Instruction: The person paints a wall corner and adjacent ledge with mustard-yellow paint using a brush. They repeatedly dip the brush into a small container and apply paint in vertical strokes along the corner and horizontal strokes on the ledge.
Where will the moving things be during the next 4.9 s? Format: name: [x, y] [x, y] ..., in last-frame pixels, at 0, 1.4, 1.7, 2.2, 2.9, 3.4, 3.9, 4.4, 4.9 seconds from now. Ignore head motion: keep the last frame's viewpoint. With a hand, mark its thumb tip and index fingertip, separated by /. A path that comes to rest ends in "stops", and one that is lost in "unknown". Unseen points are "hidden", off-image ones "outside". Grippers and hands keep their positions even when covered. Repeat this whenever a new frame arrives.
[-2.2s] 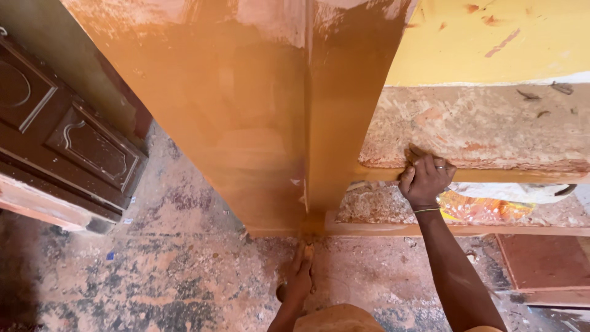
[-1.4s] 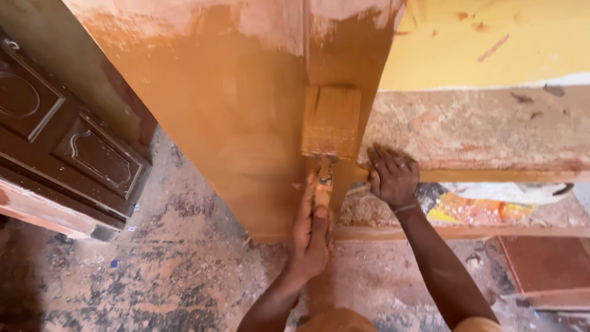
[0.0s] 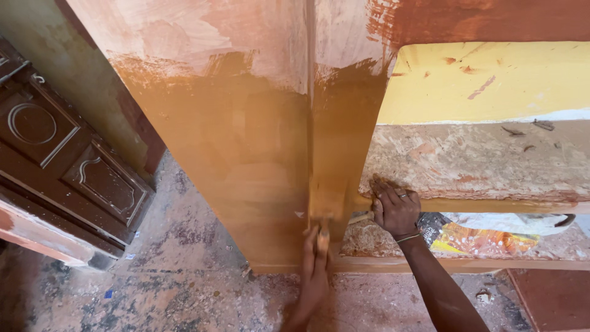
wide paint brush: [325, 210] [326, 265] [334, 249] [349, 179] [342, 247] [351, 231] [331, 203] [322, 230] [324, 251]
left hand: [322, 244]/[319, 225] [329, 290]/[324, 275] [331, 271]/[333, 254] [341, 233]/[335, 204] [336, 283]/[329, 263] [342, 268]/[338, 248] [321, 252]/[319, 227] [316, 262]/[316, 251] [319, 276]/[315, 261]
right hand: [377, 197]/[375, 187] [373, 197]/[381, 198] [374, 198]/[380, 193] [374, 197]/[381, 195] [379, 197]/[378, 187] stops

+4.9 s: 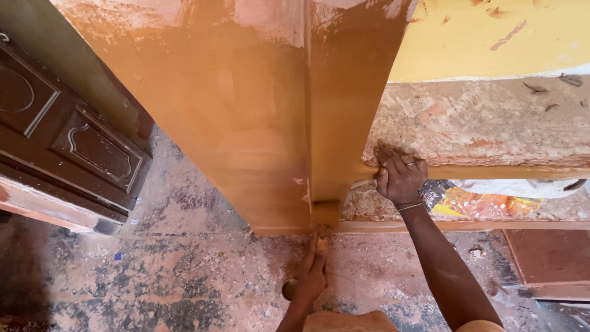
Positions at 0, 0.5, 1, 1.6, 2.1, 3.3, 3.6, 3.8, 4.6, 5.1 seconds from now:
wide paint brush: [324, 223] [333, 138] [325, 236] [344, 177] [331, 178] [316, 175] [316, 226] [316, 237] [338, 217] [351, 189]
left hand: [319, 249]/[315, 232] [324, 208]/[316, 172] [322, 262]/[318, 246] [330, 226]/[334, 204] [328, 207]/[325, 196] [317, 212]/[312, 200] [315, 256]/[308, 242] [316, 266]/[308, 249] [333, 248]/[329, 238] [339, 223]/[336, 213]

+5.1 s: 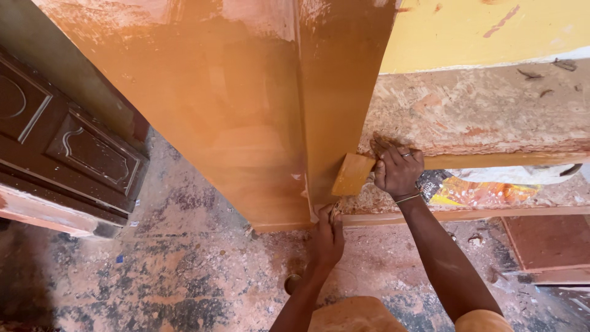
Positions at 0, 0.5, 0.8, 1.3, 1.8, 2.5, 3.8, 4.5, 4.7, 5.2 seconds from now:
wide paint brush: [348, 184] [328, 206] [341, 193] [318, 200] [317, 227] [325, 193] [321, 158] [321, 213] [328, 186] [332, 208]
left hand: [337, 220]/[333, 209] [321, 238]/[319, 227] [332, 225]/[331, 217] [317, 238]/[318, 221] [318, 248]/[320, 245] [321, 236]/[330, 228] [313, 211]/[321, 210] [319, 241]/[322, 235] [324, 236]/[326, 217] [332, 236]/[336, 236]

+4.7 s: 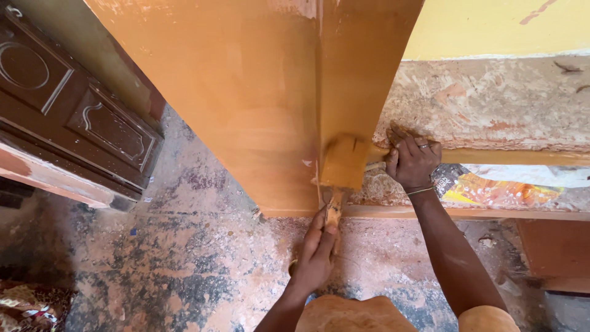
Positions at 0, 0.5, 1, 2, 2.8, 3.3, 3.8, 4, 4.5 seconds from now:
wide paint brush: [340, 177] [340, 201] [331, 208] [317, 228] [333, 210] [326, 221] [330, 211] [332, 211] [350, 206]
left hand: [332, 227]/[336, 208] [339, 228]/[343, 229] [330, 233]/[339, 238] [316, 244]/[323, 250] [332, 234]/[334, 230] [325, 245]/[334, 250] [329, 246]/[338, 250] [329, 254]/[337, 247] [345, 254]/[339, 229]
right hand: [394, 146]/[396, 142] [395, 149]/[398, 144] [394, 149]/[397, 146] [394, 147]/[396, 144] [394, 147]/[399, 147] [394, 147]/[397, 143] [396, 147]/[399, 143] [398, 152]/[401, 149] [425, 167]/[413, 156]

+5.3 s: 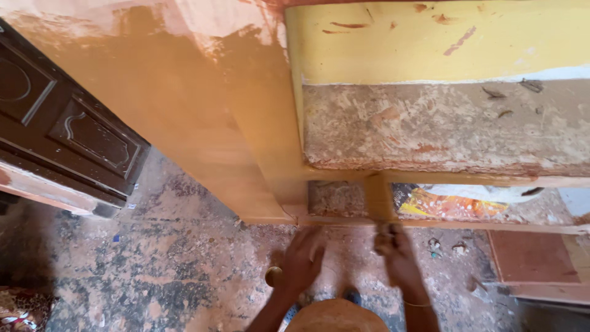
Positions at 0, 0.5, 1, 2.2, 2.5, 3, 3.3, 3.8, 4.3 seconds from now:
wide paint brush: [380, 207] [363, 201] [389, 195] [498, 220] [348, 208] [475, 212] [434, 197] [470, 201] [388, 199]
left hand: [322, 245]/[320, 224] [322, 186]/[319, 162] [321, 184]/[317, 160] [338, 182]/[330, 157] [338, 177]/[330, 158] [337, 174]/[330, 157] [339, 173]/[327, 153] [339, 167]/[331, 155] [336, 165]/[328, 156]
right hand: [380, 246]/[382, 229] [351, 236]/[356, 214] [400, 220]/[390, 209] [478, 235]/[478, 228] [354, 233]/[352, 224] [479, 240]/[474, 229] [444, 218]/[431, 218] [492, 222]/[471, 217] [412, 224]/[404, 216]

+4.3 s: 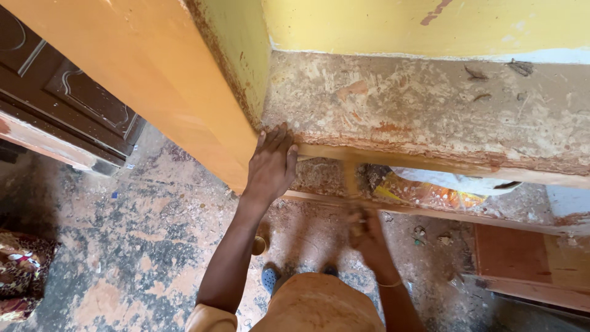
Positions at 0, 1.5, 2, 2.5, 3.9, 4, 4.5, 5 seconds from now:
wide paint brush: [352, 186] [422, 203] [273, 188] [374, 197] [328, 182] [355, 184] [342, 188] [290, 192]
left hand: [292, 146]/[288, 136] [306, 123]/[286, 151] [310, 123]/[288, 148] [311, 128]/[289, 148] [306, 131]/[287, 154] [305, 131]/[287, 152] [305, 128]/[284, 154] [303, 136]/[283, 159]
right hand: [373, 214]/[366, 206] [407, 227]/[416, 216] [281, 216]/[279, 203] [361, 221]/[373, 211] [328, 209]/[328, 202] [349, 212]/[353, 198] [325, 214]/[333, 207] [286, 222]/[289, 204]

